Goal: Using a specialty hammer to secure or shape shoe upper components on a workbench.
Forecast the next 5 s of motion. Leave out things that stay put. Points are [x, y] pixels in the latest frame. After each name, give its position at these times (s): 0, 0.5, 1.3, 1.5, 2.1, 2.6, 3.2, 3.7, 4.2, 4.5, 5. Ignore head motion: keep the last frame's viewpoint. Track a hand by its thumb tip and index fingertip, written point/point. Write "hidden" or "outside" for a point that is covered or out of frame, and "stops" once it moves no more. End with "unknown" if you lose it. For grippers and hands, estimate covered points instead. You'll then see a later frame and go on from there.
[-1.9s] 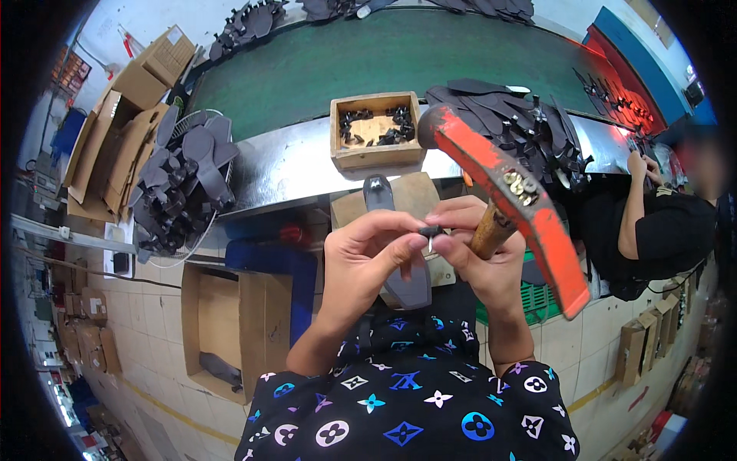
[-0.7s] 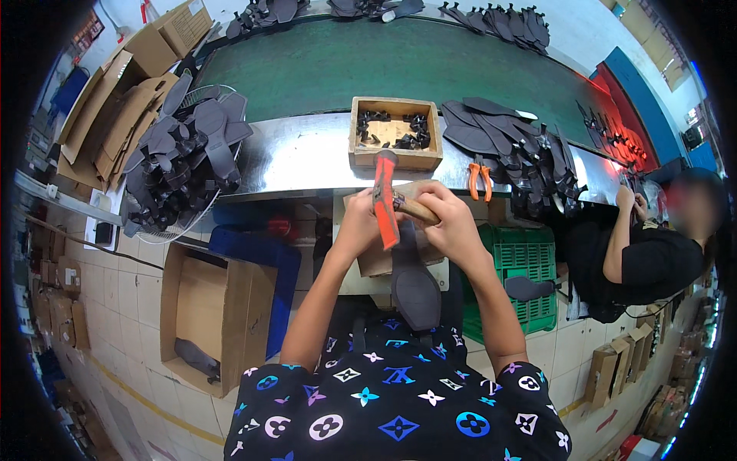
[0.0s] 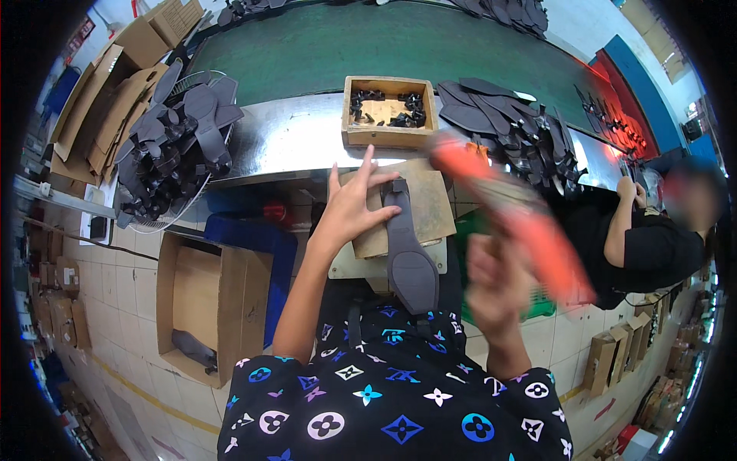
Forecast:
red-headed hammer with wooden handle: [507, 225] [458, 211] [408, 227] [408, 227] [408, 227] [422, 246] [499, 263] [513, 180] [435, 159] [410, 176] [438, 172]
dark gray heeled shoe sole: [407, 248] [408, 249] [401, 330] [269, 177] hidden hidden hidden hidden hidden hidden hidden
dark gray heeled shoe sole: hidden hidden hidden hidden [496, 67] [363, 212] [390, 226] [390, 226] [386, 235] [398, 248] [399, 250]
small black heel tip with pin: [397, 186] [401, 210] [409, 271] hidden hidden hidden hidden hidden hidden hidden hidden
small black heel tip with pin: hidden hidden hidden hidden hidden hidden hidden [460, 184] [404, 166] [401, 173] [396, 183]
left hand: [395, 212]/[373, 150] [393, 204]/[392, 183] [401, 281]/[405, 283] [191, 177]/[190, 179] [295, 138]/[255, 94] [359, 183]/[344, 163] [389, 115]/[385, 111] [425, 194]/[453, 184] [398, 181]/[392, 165] [393, 193]/[390, 177] [394, 193]/[395, 178]
right hand: [461, 244]/[465, 208] [456, 236]/[456, 215] [421, 286]/[402, 246] [470, 158]/[474, 138] [499, 64]/[492, 71] [440, 260]/[448, 235] [480, 264]/[478, 257] [478, 200]/[468, 185] [414, 174]/[417, 165] [410, 190]/[410, 176] [424, 197]/[428, 182]

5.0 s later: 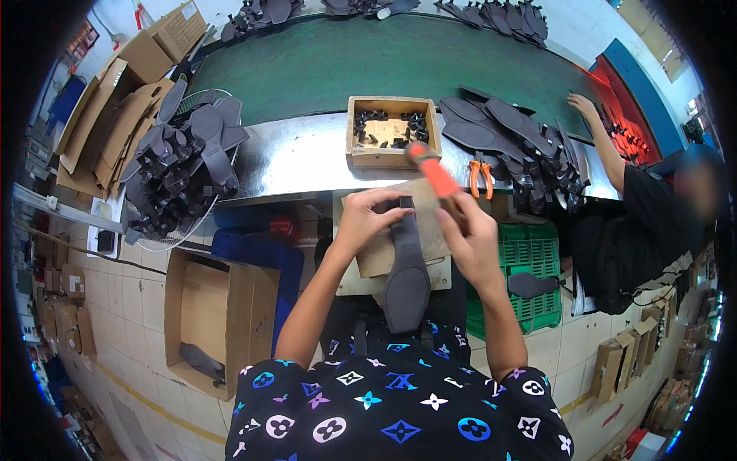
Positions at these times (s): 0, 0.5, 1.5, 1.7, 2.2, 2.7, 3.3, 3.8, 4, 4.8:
red-headed hammer with wooden handle: [447, 194] [541, 271] [413, 239] [413, 239] [413, 239] [413, 239] [413, 239] [506, 283] [531, 285] [546, 231]
dark gray heeled shoe sole: [408, 267] [407, 263] [415, 357] [416, 371] [384, 330] hidden hidden hidden hidden hidden
dark gray heeled shoe sole: hidden hidden hidden hidden hidden [476, 127] [395, 175] [421, 249] stops
small black heel tip with pin: [405, 202] [405, 200] [428, 298] [439, 318] [384, 260] hidden hidden hidden hidden hidden
left hand: [403, 212]/[404, 197] [405, 220]/[391, 172] [426, 318]/[435, 322] [433, 343]/[446, 344] [382, 278]/[391, 277] [165, 166]/[129, 171] [392, 197]/[380, 175] [397, 218]/[375, 185] [388, 133]/[385, 126] [434, 232]/[444, 221]
right hand: [433, 219]/[436, 203] [509, 267]/[508, 234] [436, 278]/[423, 255] [452, 326]/[432, 303] [437, 259]/[429, 231] [469, 120]/[475, 119] [437, 243]/[443, 185] [484, 290]/[492, 293] [506, 289]/[503, 291] [494, 249]/[487, 237]

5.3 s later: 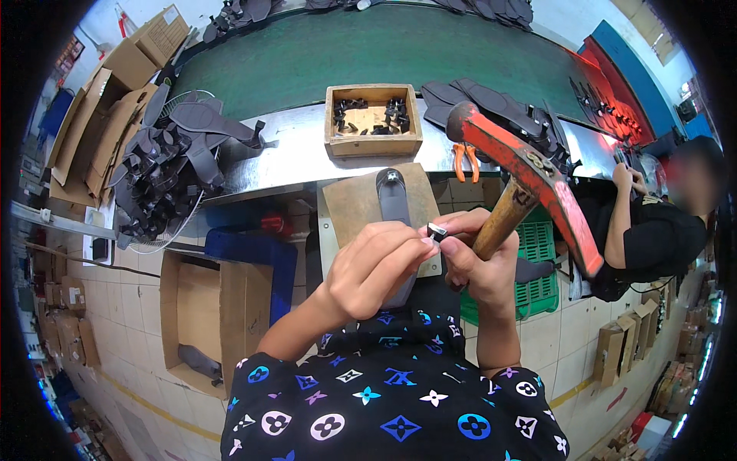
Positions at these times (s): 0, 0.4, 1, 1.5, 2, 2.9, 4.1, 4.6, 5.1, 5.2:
red-headed hammer with wooden handle: [515, 204] [466, 161] [402, 182] [440, 204] [436, 207] [403, 226] [403, 226] [421, 237] [537, 265] [534, 258]
dark gray heeled shoe sole: [394, 225] [395, 239] [401, 250] [401, 249] [401, 248] [412, 371] hidden hidden hidden hidden
dark gray heeled shoe sole: hidden hidden hidden hidden hidden hidden [505, 83] [351, 205] [381, 213] [381, 213]
small black heel tip with pin: [436, 233] [421, 185] hidden hidden hidden [431, 309] hidden hidden hidden hidden
left hand: [422, 249]/[419, 234] [399, 189]/[389, 159] [397, 201]/[389, 187] [394, 198]/[393, 182] [395, 210]/[368, 148] [424, 340]/[434, 342] [280, 164]/[216, 131] [349, 189]/[347, 174] [357, 123]/[357, 117] [358, 117]/[357, 118]
right hand: [443, 243]/[444, 231] [429, 194]/[429, 188] [411, 194]/[408, 177] [442, 233]/[443, 196] [454, 243]/[445, 217] [441, 301]/[421, 274] [503, 100]/[498, 99] [424, 252]/[447, 230] [508, 270]/[506, 275] [507, 263]/[504, 269]

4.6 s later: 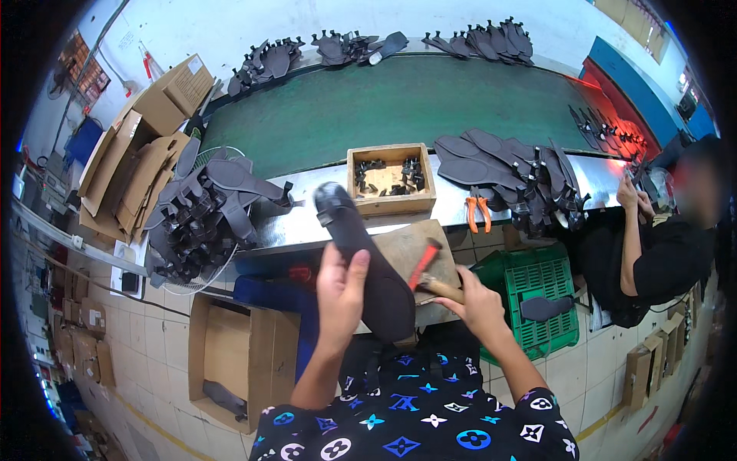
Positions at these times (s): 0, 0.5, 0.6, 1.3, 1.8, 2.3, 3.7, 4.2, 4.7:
red-headed hammer with wooden handle: [438, 287] [549, 304] [545, 297] [518, 248] [462, 213] [426, 236] [526, 276] [444, 260] [419, 289]
dark gray heeled shoe sole: [368, 265] [395, 271] [395, 271] [395, 271] [398, 280] [412, 308] [414, 309] [419, 359] [398, 398]
small black heel tip with pin: hidden hidden hidden [441, 266] [422, 236] [411, 246] [411, 251] [421, 304] [433, 360]
left hand: [367, 250]/[365, 236] [374, 182]/[375, 176] [376, 176]/[375, 177] [419, 268]/[429, 262] [397, 227]/[383, 207] [410, 261]/[404, 248] [415, 273]/[390, 214] [418, 319]/[415, 320] [422, 376]/[439, 384]
right hand: [441, 301]/[462, 279] [521, 311]/[519, 317] [520, 306]/[517, 311] [450, 280]/[445, 252] [430, 245]/[429, 237] [421, 253]/[422, 241] [498, 308]/[489, 287] [449, 282]/[451, 259] [437, 369]/[424, 348]

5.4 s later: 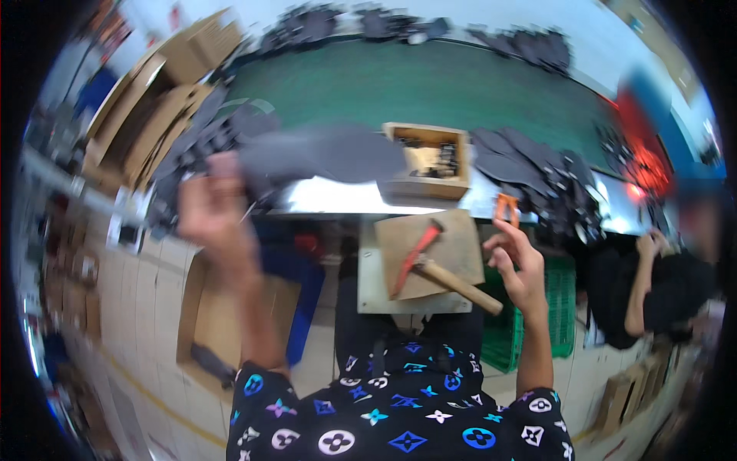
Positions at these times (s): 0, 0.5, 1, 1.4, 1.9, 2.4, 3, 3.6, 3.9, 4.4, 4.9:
red-headed hammer with wooden handle: [440, 274] [440, 274] [440, 274] [440, 274] [505, 304] [541, 304] [530, 219] [443, 212] [435, 227] [495, 239] [501, 276]
dark gray heeled shoe sole: hidden [548, 157] [584, 145] [426, 280] [429, 273] [435, 274] [435, 274] [435, 288] stops
small black heel tip with pin: hidden hidden hidden hidden hidden hidden [464, 234] [448, 233] [441, 232] [432, 232] [432, 229]
left hand: [229, 172]/[227, 190] [170, 146]/[159, 155] [419, 199]/[402, 128] [396, 237]/[392, 226] [404, 226]/[390, 206] [426, 144]/[420, 142] [452, 241]/[445, 237] [430, 238]/[426, 222] [428, 240]/[425, 228] [432, 242]/[432, 226] [431, 250]/[408, 188]
right hand: [491, 251]/[495, 222] [550, 167]/[560, 161] [492, 178]/[489, 162] [465, 288]/[483, 274] [479, 330]/[485, 335] [501, 304]/[506, 294] [474, 243]/[469, 228] [438, 232]/[438, 220] [445, 240]/[442, 225] [477, 272]/[481, 248] [478, 287]/[481, 259]

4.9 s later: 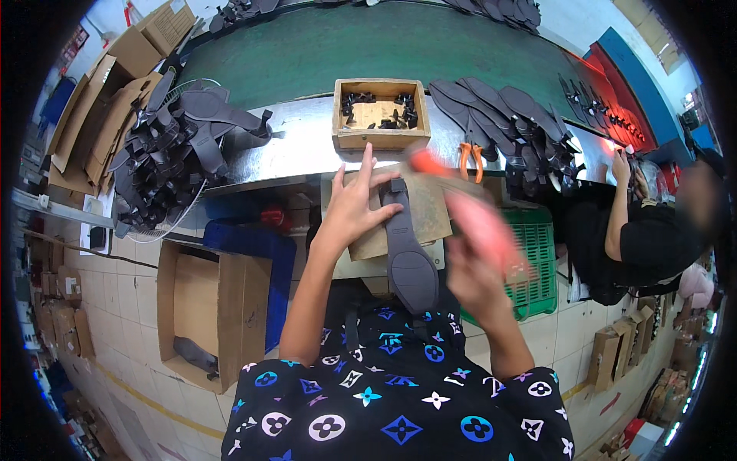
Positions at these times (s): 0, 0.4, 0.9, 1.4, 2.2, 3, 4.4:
red-headed hammer with wooden handle: [472, 225] [433, 213] [397, 213] [404, 221] stops
dark gray heeled shoe sole: [407, 248] [405, 250] [405, 331] [401, 343] hidden hidden hidden
dark gray heeled shoe sole: hidden hidden hidden hidden hidden [542, 116] [355, 130]
small black heel tip with pin: [397, 184] [404, 211] [417, 267] [417, 281] hidden hidden hidden
left hand: [399, 206]/[369, 143] [394, 205]/[392, 173] [413, 295]/[423, 296] [404, 298]/[415, 311] [193, 125]/[144, 115] [156, 100]/[146, 97] [376, 141]/[377, 90]
right hand: [449, 238]/[450, 209] [446, 250]/[451, 227] [423, 234]/[418, 207] [428, 277]/[401, 270] [526, 85]/[518, 87] [554, 110]/[559, 106] [444, 152]/[414, 113]

